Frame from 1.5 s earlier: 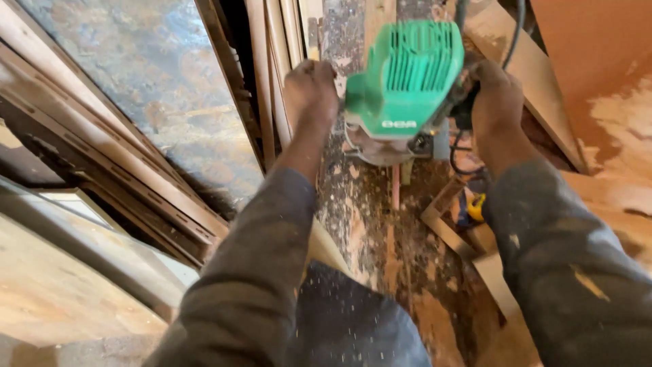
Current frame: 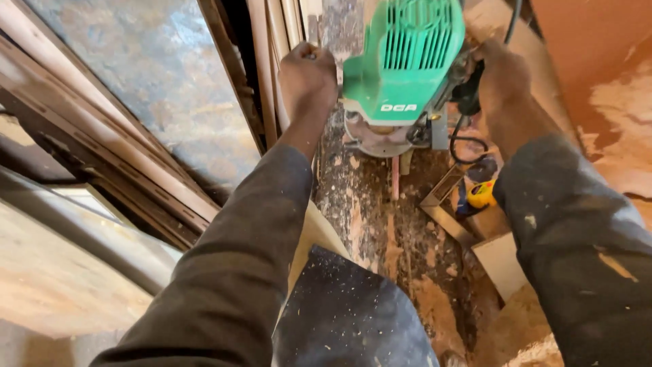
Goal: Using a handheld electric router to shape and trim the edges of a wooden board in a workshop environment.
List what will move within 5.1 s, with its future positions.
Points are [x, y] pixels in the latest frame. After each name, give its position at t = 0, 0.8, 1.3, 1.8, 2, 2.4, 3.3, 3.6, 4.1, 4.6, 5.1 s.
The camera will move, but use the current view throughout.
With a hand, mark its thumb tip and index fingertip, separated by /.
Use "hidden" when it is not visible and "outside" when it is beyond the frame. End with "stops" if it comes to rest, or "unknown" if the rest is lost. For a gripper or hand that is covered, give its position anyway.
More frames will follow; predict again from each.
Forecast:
green electric router: [403, 82] [401, 87] [398, 95] [400, 82] [404, 95] [404, 81] [398, 85] [405, 81] stops
left hand: [322, 58]/[330, 67] [319, 61]/[327, 70] [325, 68]/[332, 74] [321, 57]/[328, 69] [324, 59]/[334, 66] [322, 46]/[330, 56] [327, 60]/[337, 57] [322, 49]/[330, 41] [328, 57]/[338, 52] [321, 41]/[335, 49] [321, 46]/[334, 61]
right hand: [484, 51]/[478, 69] [483, 56]/[476, 66] [467, 64]/[467, 77] [479, 52]/[471, 62] [477, 59]/[464, 75] [490, 42]/[479, 67] [473, 51]/[465, 69] [484, 50]/[484, 47] [476, 44]/[470, 49] [493, 39]/[486, 39] [480, 46]/[477, 53]

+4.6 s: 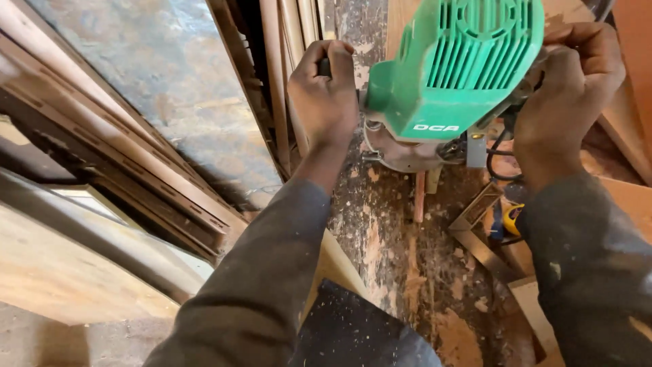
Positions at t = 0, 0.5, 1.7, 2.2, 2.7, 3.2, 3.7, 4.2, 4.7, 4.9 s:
green electric router: [442, 94] [442, 93] [443, 85] [442, 83] [435, 84] [444, 74] [438, 73] [441, 61] [441, 72] [427, 84]
left hand: [338, 46]/[354, 55] [338, 51]/[352, 69] [338, 46]/[349, 66] [337, 45]/[348, 60] [335, 50]/[344, 69] [328, 34]/[339, 58] [330, 31]/[336, 54] [329, 20]/[336, 47] [330, 39]/[337, 58] [327, 52]/[339, 65]
right hand: [560, 45]/[550, 45] [540, 52]/[535, 62] [547, 42]/[546, 51] [544, 52]/[538, 47] [538, 40]/[524, 49] [564, 18]/[547, 37] [549, 24]/[537, 35] [553, 17]/[541, 15] [545, 23]/[529, 37] [521, 52]/[514, 46]

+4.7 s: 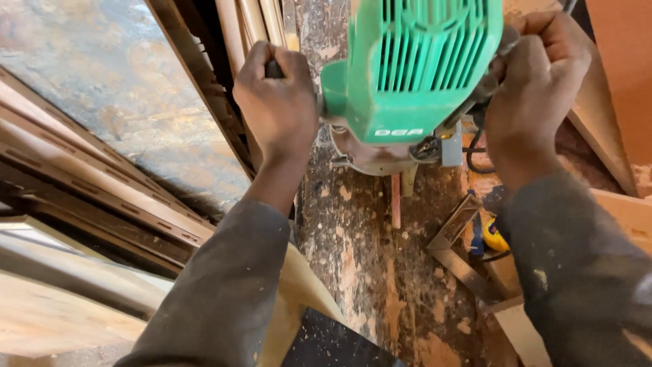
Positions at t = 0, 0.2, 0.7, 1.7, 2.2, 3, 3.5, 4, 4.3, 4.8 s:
green electric router: [407, 92] [394, 102] [408, 85] [409, 85] [402, 95] [406, 80] [396, 91] [405, 79] [399, 91] [404, 111]
left hand: [280, 56]/[290, 78] [280, 68]/[295, 83] [272, 49]/[283, 74] [273, 45]/[287, 66] [290, 60]/[301, 75] [279, 43]/[291, 66] [287, 58]/[298, 79] [275, 39]/[285, 69] [284, 63]/[295, 82] [284, 77]/[293, 96]
right hand: [520, 36]/[502, 51] [494, 65]/[487, 60] [530, 31]/[520, 40] [529, 33]/[521, 33] [499, 55]/[498, 54] [522, 30]/[519, 32] [498, 50]/[493, 61] [527, 22]/[529, 37] [498, 53]/[498, 58] [509, 63]/[508, 82]

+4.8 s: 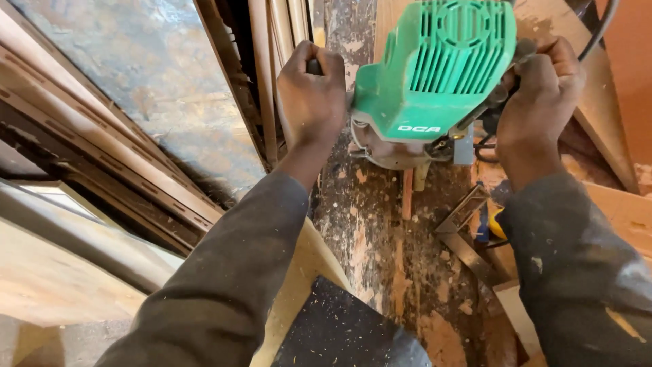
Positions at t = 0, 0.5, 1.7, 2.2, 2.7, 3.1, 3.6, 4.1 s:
green electric router: [426, 94] [437, 77] outside outside outside outside outside outside
left hand: [321, 58]/[328, 75] [320, 33]/[330, 54] outside outside outside outside outside outside
right hand: [524, 56]/[522, 73] [549, 36]/[540, 44] [376, 148]/[419, 131] unknown

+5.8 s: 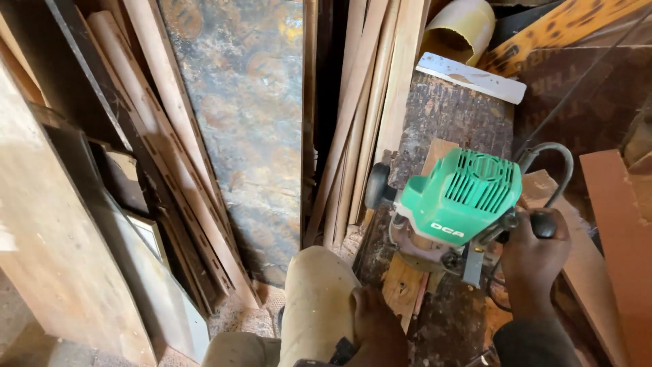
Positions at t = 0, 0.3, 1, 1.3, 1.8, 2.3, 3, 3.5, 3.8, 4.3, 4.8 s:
green electric router: [454, 208] [467, 204] [396, 188] [471, 201] [481, 133] [471, 138] [471, 139] [471, 143] [471, 146] [469, 148] [466, 151]
left hand: [404, 320]/[372, 307] outside/[384, 338] [395, 196]/[367, 191] [389, 159]/[391, 175] [418, 95]/[411, 119] [413, 104]/[410, 121] [413, 100]/[407, 124] [411, 108]/[414, 118] [408, 111]/[415, 112] [409, 114]/[412, 116] [409, 121]/[414, 123]
right hand: [522, 212]/[524, 228] [524, 209]/[528, 212] [411, 236]/[409, 250] [539, 195]/[529, 205] [561, 132]/[553, 158] [551, 128]/[532, 139] [547, 129]/[529, 149] [545, 135]/[525, 151] [544, 137]/[526, 154] [536, 147]/[527, 161] [536, 143]/[519, 163]

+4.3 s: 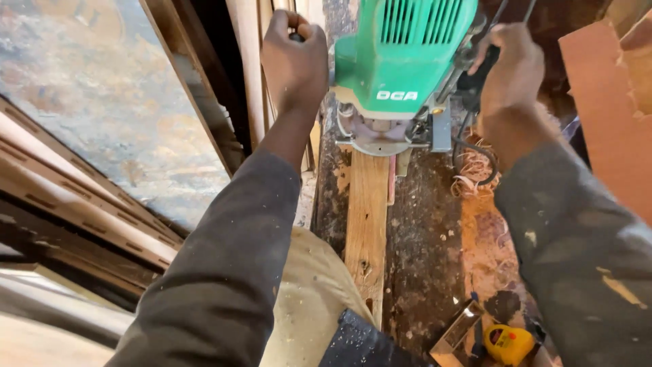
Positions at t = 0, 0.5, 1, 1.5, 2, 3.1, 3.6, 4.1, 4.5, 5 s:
left hand: [302, 34]/[308, 36] [308, 44]/[315, 47] [307, 41]/[314, 45] [309, 46]/[317, 54] [307, 43]/[315, 51] [307, 43]/[312, 55] [310, 50]/[316, 60] [306, 30]/[315, 46] [311, 39]/[317, 54] [306, 22]/[311, 41]
right hand: [492, 45]/[483, 71] [492, 39]/[472, 75] [497, 37]/[475, 77] [497, 41]/[470, 75] [507, 42]/[480, 71] [500, 46]/[485, 72] [488, 58]/[479, 80] [512, 28]/[479, 65] [498, 39]/[477, 72] [520, 16]/[488, 63]

